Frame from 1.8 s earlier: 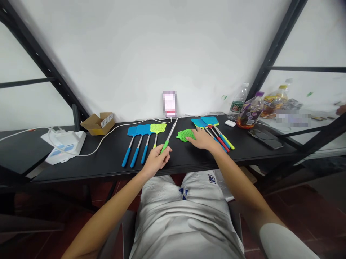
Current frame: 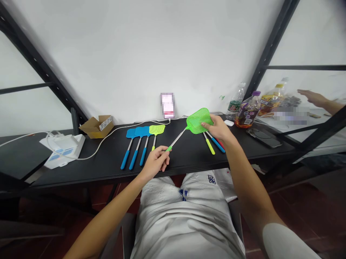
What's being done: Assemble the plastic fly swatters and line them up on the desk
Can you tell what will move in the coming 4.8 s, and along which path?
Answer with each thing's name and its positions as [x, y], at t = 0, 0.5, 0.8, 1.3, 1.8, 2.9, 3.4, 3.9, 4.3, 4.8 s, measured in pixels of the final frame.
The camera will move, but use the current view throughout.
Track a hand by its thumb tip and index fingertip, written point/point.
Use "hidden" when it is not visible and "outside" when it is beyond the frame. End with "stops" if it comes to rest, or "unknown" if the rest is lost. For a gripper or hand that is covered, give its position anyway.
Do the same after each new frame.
green fly swatter head: [199, 121] [206, 124] [209, 125] [205, 124] [204, 125] [191, 109] [200, 110] [211, 104] [186, 113] [185, 119]
metal rod with green grip: [171, 147] [175, 151] [175, 153] [173, 152] [173, 152] [168, 149] [176, 153] [179, 154] [167, 162] [163, 158]
left hand: [171, 151]/[172, 152] [174, 157]/[176, 155] [174, 158]/[176, 157] [173, 155]/[175, 157] [172, 155]/[174, 157] [170, 151]/[173, 156] [177, 158]/[177, 169] [178, 159]/[179, 168] [175, 157]/[175, 162] [173, 155]/[168, 165]
right hand: [200, 124]/[196, 119] [206, 128]/[203, 123] [209, 128]/[205, 124] [206, 128]/[201, 123] [205, 130]/[200, 123] [180, 125]/[177, 132] [194, 118]/[192, 133] [204, 114]/[198, 129] [178, 129]/[176, 140] [180, 126]/[173, 134]

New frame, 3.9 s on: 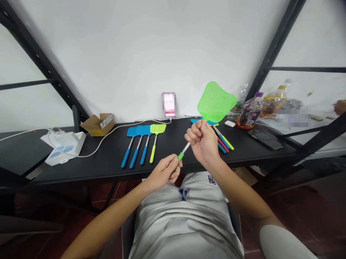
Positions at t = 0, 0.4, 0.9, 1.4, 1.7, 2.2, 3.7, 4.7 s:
green fly swatter head: [215, 103] [189, 112] [188, 118] [186, 117] [137, 97] [122, 131] stops
metal rod with green grip: [182, 153] [170, 161] [166, 157] [164, 159] [127, 145] [109, 153] [112, 149] [112, 151]
blue fly swatter head: [195, 121] [195, 121] [195, 121] [195, 121] [195, 121] [195, 121] [182, 101] [216, 95]
blue swatter grip: [222, 148] [222, 148] [222, 148] [222, 148] [222, 148] [222, 148] [217, 138] [178, 156]
metal swatter rod: [208, 133] [208, 133] [208, 133] [208, 133] [208, 133] [208, 133] [198, 119] [191, 133]
left hand: [180, 159]/[180, 168] [177, 156]/[176, 161] [175, 154]/[169, 164] [171, 154]/[168, 164] [134, 138]/[134, 143] [117, 147]/[113, 152] [125, 141]/[120, 145] [176, 166]/[178, 167]
right hand: [207, 114]/[200, 129] [181, 128]/[178, 139] [183, 125]/[175, 133] [178, 130]/[171, 135] [191, 124]/[191, 128] [215, 133]/[220, 134] [203, 124]/[206, 130] [188, 136]/[188, 140]

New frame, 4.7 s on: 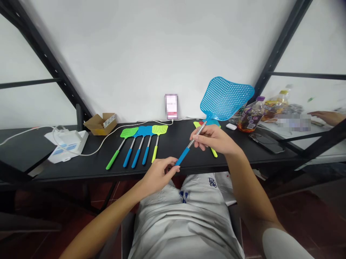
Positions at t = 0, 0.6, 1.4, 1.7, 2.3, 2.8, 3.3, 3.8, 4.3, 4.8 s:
blue fly swatter head: [224, 99] [235, 90] [170, 143] [163, 152] [158, 150] [162, 150] [162, 152] [164, 153] [164, 155] [211, 97]
blue swatter grip: [182, 157] [180, 160] [136, 145] [143, 152] [136, 150] [139, 150] [139, 153] [141, 154] [143, 157] [163, 161]
metal swatter rod: [197, 134] [202, 132] [196, 146] [190, 151] [194, 145] [193, 147] [193, 149] [194, 151] [193, 152] [213, 139]
left hand: [180, 167]/[181, 168] [177, 169]/[177, 175] [149, 141]/[151, 149] [163, 154]/[163, 154] [154, 147]/[153, 153] [158, 147]/[158, 151] [159, 151]/[160, 156] [163, 153]/[165, 155] [165, 156]/[167, 157] [176, 160]/[175, 168]
right hand: [192, 137]/[192, 141] [210, 116]/[205, 126] [191, 146]/[191, 154] [187, 153]/[190, 160] [193, 149]/[189, 152] [187, 151]/[181, 152] [187, 154]/[180, 155] [185, 156]/[187, 160] [183, 157]/[194, 159] [206, 125]/[202, 130]

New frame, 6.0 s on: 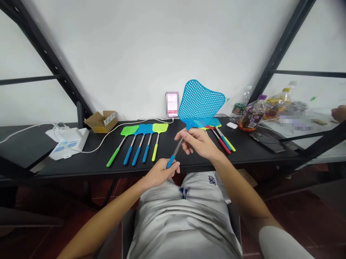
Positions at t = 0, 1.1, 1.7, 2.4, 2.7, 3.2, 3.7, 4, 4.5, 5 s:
blue fly swatter head: [199, 103] [185, 102] [172, 122] [170, 129] [169, 128] [169, 128] [170, 128] [168, 132] [168, 127] [167, 126]
blue swatter grip: [170, 163] [168, 158] [184, 155] [172, 155] [169, 150] [169, 150] [167, 150] [164, 159] [167, 149] [165, 148]
metal swatter rod: [180, 143] [175, 136] [178, 137] [171, 141] [169, 139] [169, 139] [168, 139] [165, 145] [167, 138] [166, 137]
left hand: [182, 163]/[179, 174] [178, 161]/[176, 163] [180, 162]/[179, 164] [175, 164]/[175, 160] [172, 161]/[172, 156] [170, 160]/[170, 154] [167, 159]/[169, 156] [163, 166]/[165, 155] [167, 156]/[167, 154] [168, 155]/[165, 155]
right hand: [182, 133]/[177, 141] [167, 149]/[168, 150] [174, 139]/[182, 146] [173, 145]/[172, 149] [173, 145]/[172, 149] [197, 132]/[201, 129] [205, 138]/[207, 137] [205, 137]/[206, 137] [205, 138]/[207, 136] [202, 134]/[204, 137]

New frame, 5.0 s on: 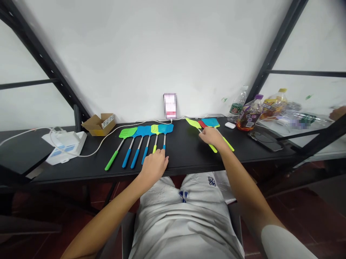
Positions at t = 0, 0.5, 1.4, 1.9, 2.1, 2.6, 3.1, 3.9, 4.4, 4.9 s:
yellow fly swatter head: [194, 123] [204, 102] [216, 79] [157, 150] [156, 149] [156, 148] [158, 148] [189, 138] stops
yellow swatter grip: [212, 147] [182, 154] [166, 168] [136, 142] [136, 145] [134, 147] [140, 146] [159, 159] [162, 159] [167, 160]
metal swatter rod: [202, 133] [193, 128] [214, 128] [185, 147] [183, 150] [183, 148] [193, 140] [202, 135] [213, 134] [208, 129]
left hand: [167, 157]/[163, 157] [179, 168]/[176, 158] [176, 173]/[172, 173] [148, 144]/[153, 146] [157, 150]/[159, 146] [155, 148]/[157, 145] [155, 147]/[157, 145] [172, 161]/[171, 164] [173, 162]/[173, 166] [176, 166]/[175, 170]
right hand: [200, 135]/[203, 138] [183, 133]/[185, 140] [209, 119]/[205, 125] [184, 149]/[184, 153] [179, 153]/[179, 160] [180, 152]/[184, 158] [181, 143]/[190, 148] [195, 137]/[201, 140] [212, 112]/[217, 123] [199, 119]/[205, 127]

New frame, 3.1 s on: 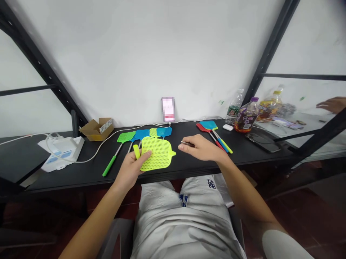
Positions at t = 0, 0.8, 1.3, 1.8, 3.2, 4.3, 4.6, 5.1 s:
yellow fly swatter head: [156, 153] [187, 142] [188, 140] [188, 140] [188, 140] [185, 141] [185, 140] [195, 119]
yellow swatter grip: [137, 153] [157, 164] [158, 165] [163, 166] [168, 167] hidden hidden hidden
metal swatter rod: [190, 145] [200, 138] [211, 137] [206, 132] [186, 146] [174, 152] [172, 151] [171, 151]
left hand: [154, 152]/[155, 150] [170, 166]/[170, 168] [171, 167]/[172, 171] [174, 170]/[173, 175] [174, 171]/[176, 173] [170, 162]/[168, 170] stops
right hand: [179, 147]/[188, 152] [193, 140]/[200, 143] [209, 115]/[214, 126] [196, 123]/[203, 131] [178, 144]/[178, 154] [183, 146]/[194, 140] [185, 143]/[194, 141] [193, 131]/[191, 126]

